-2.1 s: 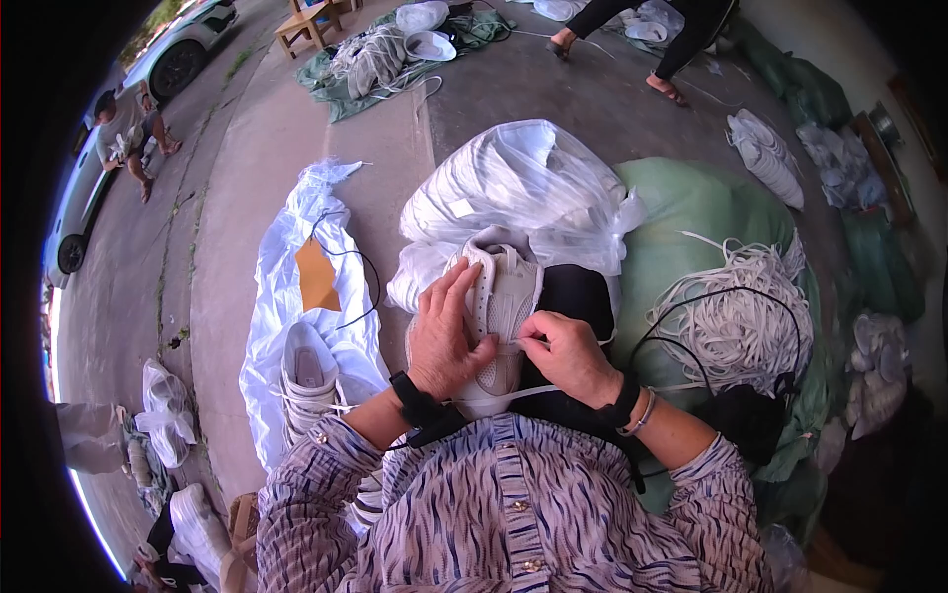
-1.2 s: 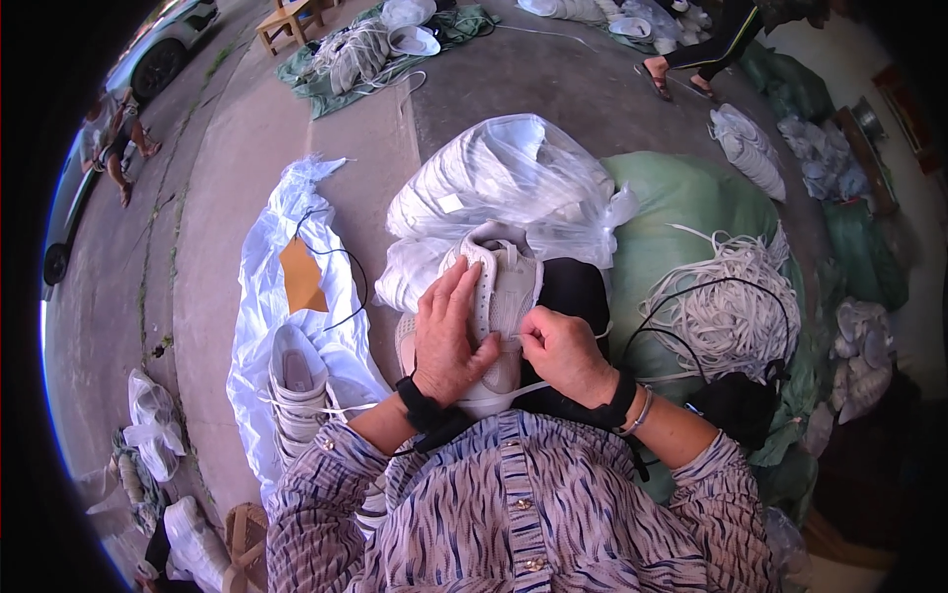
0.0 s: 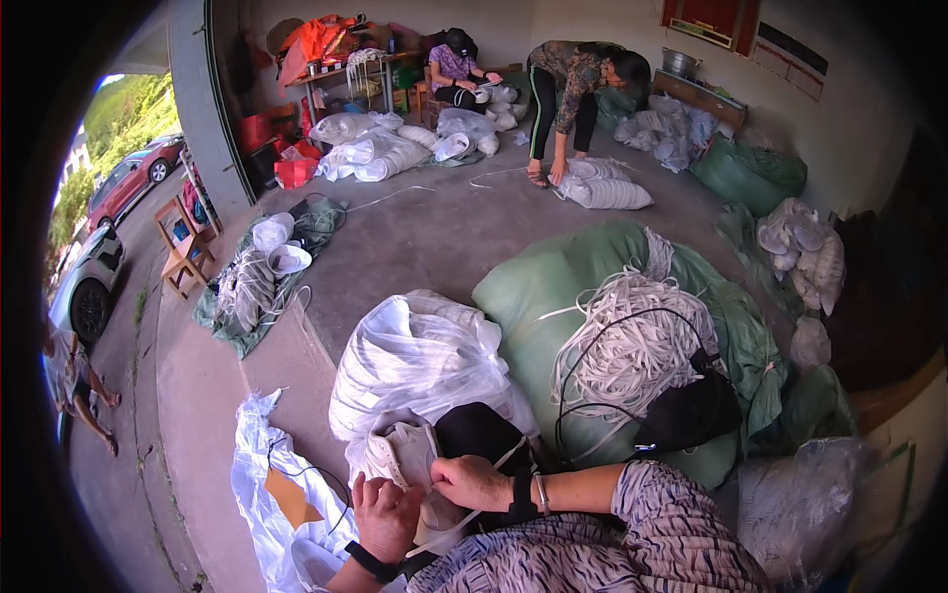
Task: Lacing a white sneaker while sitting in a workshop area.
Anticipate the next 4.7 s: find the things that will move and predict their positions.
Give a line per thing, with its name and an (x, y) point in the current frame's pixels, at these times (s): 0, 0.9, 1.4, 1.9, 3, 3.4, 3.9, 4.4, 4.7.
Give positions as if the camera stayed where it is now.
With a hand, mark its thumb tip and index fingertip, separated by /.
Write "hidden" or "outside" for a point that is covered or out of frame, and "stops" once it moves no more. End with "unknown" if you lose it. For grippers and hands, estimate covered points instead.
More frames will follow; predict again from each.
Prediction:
white shoelace: (432, 489) (431, 498) (429, 496) (437, 499) (420, 486) (408, 495) (416, 493) (426, 494) (434, 484)
left hand: (416, 504)/(419, 493) (419, 503)/(413, 503) (410, 505)/(412, 493) (420, 508)/(419, 503) (284, 536)/(312, 556) unknown
right hand: (435, 482)/(439, 478) (441, 496)/(441, 495) (448, 496)/(443, 492) (443, 503)/(436, 497) (560, 393)/(548, 414) (695, 282)/(675, 267) (768, 292)/(763, 285) (475, 458)/(457, 450) (464, 470)/(466, 467)

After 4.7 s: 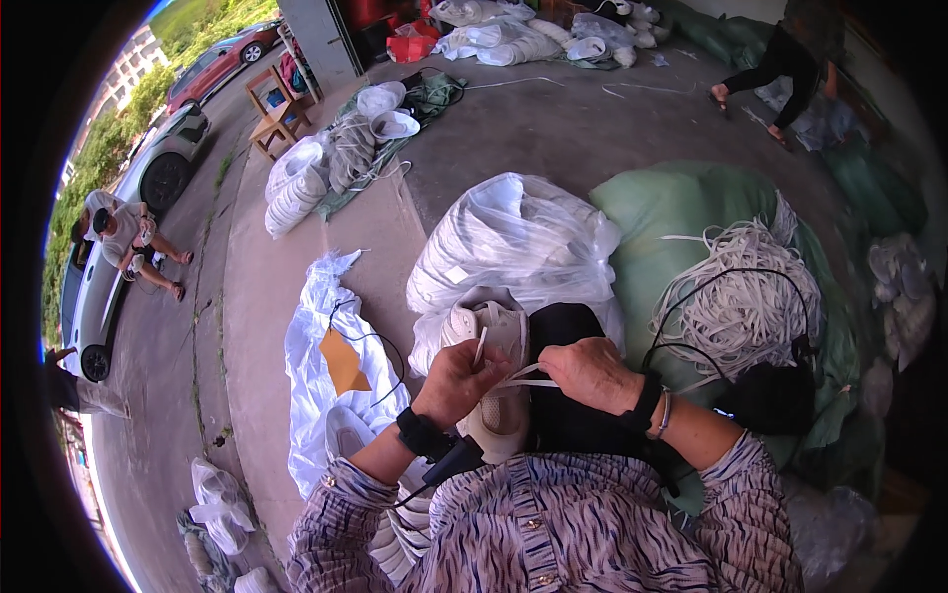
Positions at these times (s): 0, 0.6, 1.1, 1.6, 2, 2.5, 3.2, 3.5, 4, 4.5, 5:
white sneaker: (496, 378) (496, 378) (499, 401) (507, 366) (505, 350) (500, 358) (492, 334) (489, 327) (479, 334) (476, 362) (494, 372)
white shoelace: (511, 381) (527, 396) (523, 395) (513, 391) (514, 381) (487, 374) (476, 377) (474, 373) (476, 342) (532, 356) (514, 382)
left hand: (500, 356)/(498, 363) (517, 378)/(512, 375) (516, 383)/(512, 376) (516, 384)/(509, 377) (514, 375)/(499, 372) (480, 341)/(487, 348) (505, 369)/(484, 373) (498, 370)/(478, 372) (483, 332)/(474, 339) (461, 353)/(465, 342) (478, 391)/(480, 392)
right hand: (546, 373)/(550, 371) (548, 387)/(552, 388) (536, 385)/(538, 384) (520, 386)/(523, 390) (510, 387)/(514, 397) (512, 388)/(516, 376) (500, 386)/(508, 377) (491, 378)/(502, 377) (502, 361)/(509, 357) (654, 229)/(641, 253) (535, 342)/(535, 359)

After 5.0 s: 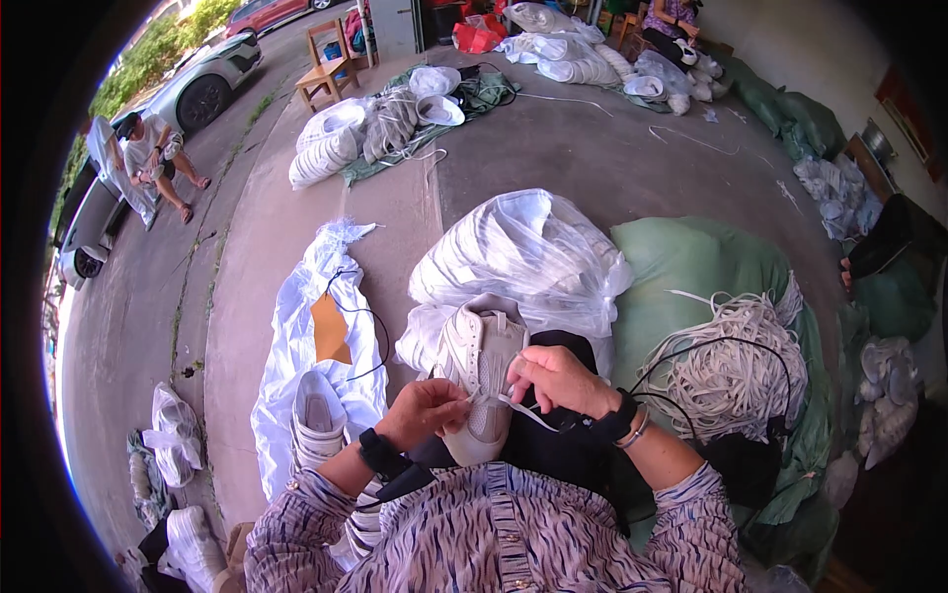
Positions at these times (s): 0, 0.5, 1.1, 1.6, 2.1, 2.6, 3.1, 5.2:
white sneaker: (480, 380) (480, 380) (477, 383) (473, 385) (472, 354) (467, 347) (465, 362) (480, 414)
white shoelace: (496, 397) (492, 401) (482, 401) (468, 412) (463, 396) (477, 392) (493, 388) (442, 376)
left hand: (459, 398)/(460, 399) (467, 404)/(462, 407) (465, 404)/(457, 404) (452, 399)/(442, 382) (454, 394)/(465, 365) (449, 394)/(445, 381) (455, 348)/(460, 320) (435, 349)/(437, 347)
right hand: (526, 364)/(522, 380) (513, 334)/(497, 344) (495, 386)/(483, 394) (457, 388)/(463, 404) (465, 386)/(462, 385) (467, 396)/(466, 389) (488, 290)/(501, 286) (443, 365)/(447, 388)

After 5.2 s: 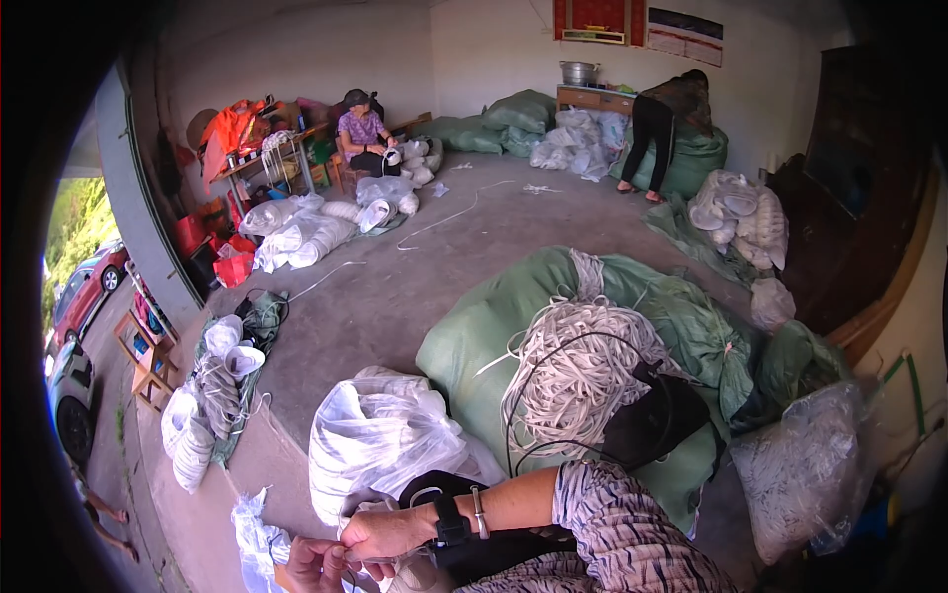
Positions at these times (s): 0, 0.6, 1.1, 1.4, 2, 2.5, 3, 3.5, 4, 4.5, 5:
white sneaker: (400, 569) (395, 553) (408, 558) (404, 555) stops
white shoelace: (355, 563) (376, 473) (384, 384) (433, 380) (409, 539) (388, 531) (415, 547) stops
left hand: (336, 551)/(337, 549) (411, 569)/(379, 545) (371, 497)/(381, 479) (398, 530)/(412, 535) (405, 555)/(382, 540) (415, 580)/(387, 570) (402, 578)/(402, 568) (402, 570)/(398, 565) (406, 569)/(397, 557) (399, 568)/(390, 560) (410, 563)/(401, 558)
right hand: (348, 557)/(367, 568) (342, 305)/(333, 317) (446, 56)/(422, 50) (510, 111)/(495, 107) (420, 535)/(436, 537) (409, 527)/(424, 526) (437, 546)/(449, 551) (426, 549)/(440, 556) (441, 549)/(448, 557) stops

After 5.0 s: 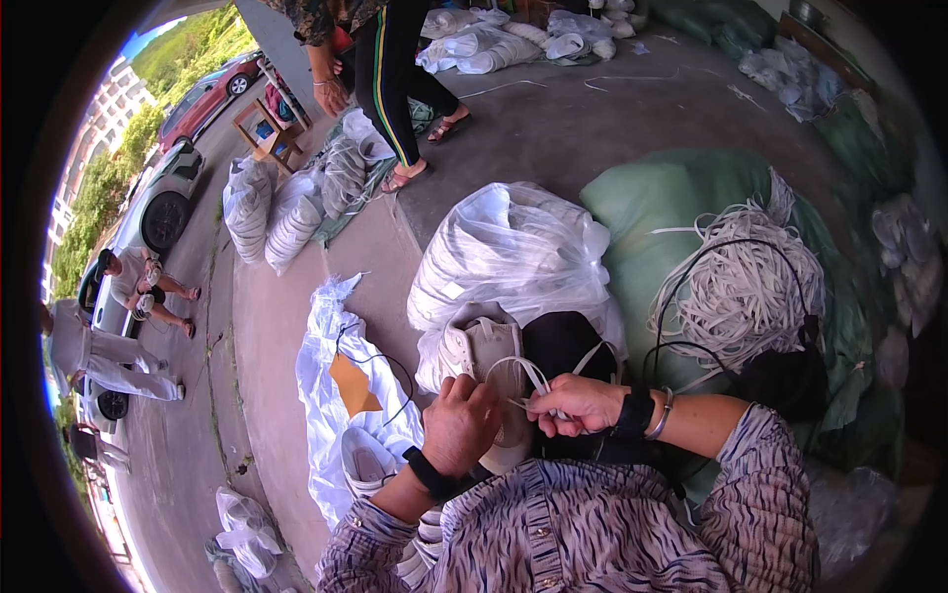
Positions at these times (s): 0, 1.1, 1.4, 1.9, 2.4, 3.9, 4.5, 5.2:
white shoelace: (512, 391) (503, 362) (489, 360) (500, 351) (533, 358) (503, 393) stops
left hand: (496, 409)/(489, 401) (508, 419)/(508, 403) (503, 427)/(484, 393) (478, 412)/(473, 389) (486, 403)/(486, 392) (259, 422)/(272, 425) (451, 420)/(450, 432) (463, 402)/(468, 407)
right hand: (531, 405)/(532, 417) (509, 289)/(516, 311) (464, 274)/(480, 303) (501, 298)/(523, 305) (581, 287)/(601, 304) (671, 279)/(662, 264) (534, 375)/(537, 369) (531, 385)/(538, 380)

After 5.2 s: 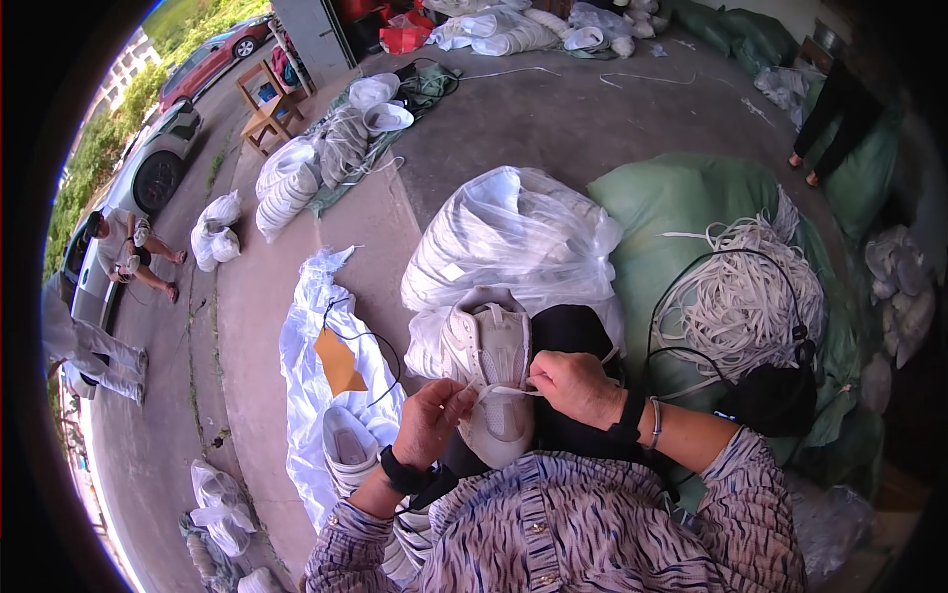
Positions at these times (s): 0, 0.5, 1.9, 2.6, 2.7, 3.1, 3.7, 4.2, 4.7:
white sneaker: (493, 378) (493, 378) (491, 382) (486, 355) (486, 356) (482, 360) (487, 388) stops
white shoelace: (501, 390) (498, 389) (503, 385) (493, 384) (487, 386) (480, 356) (478, 381) (495, 371) (478, 384)
left hand: (462, 393)/(467, 398) (470, 392)/(474, 402) (485, 377)/(490, 361) (489, 366)/(495, 358) (486, 379)/(482, 370) (478, 349)/(478, 350) (473, 338)/(480, 334) (449, 327)/(479, 353) (291, 342)/(309, 335)
right hand: (534, 378)/(541, 374) (537, 378)/(537, 376) (533, 378)/(523, 374) (511, 369)/(518, 365) (511, 368)/(512, 361) (500, 352)/(500, 347) (476, 350)/(479, 368) (581, 259)/(547, 285) (617, 301)/(609, 304)

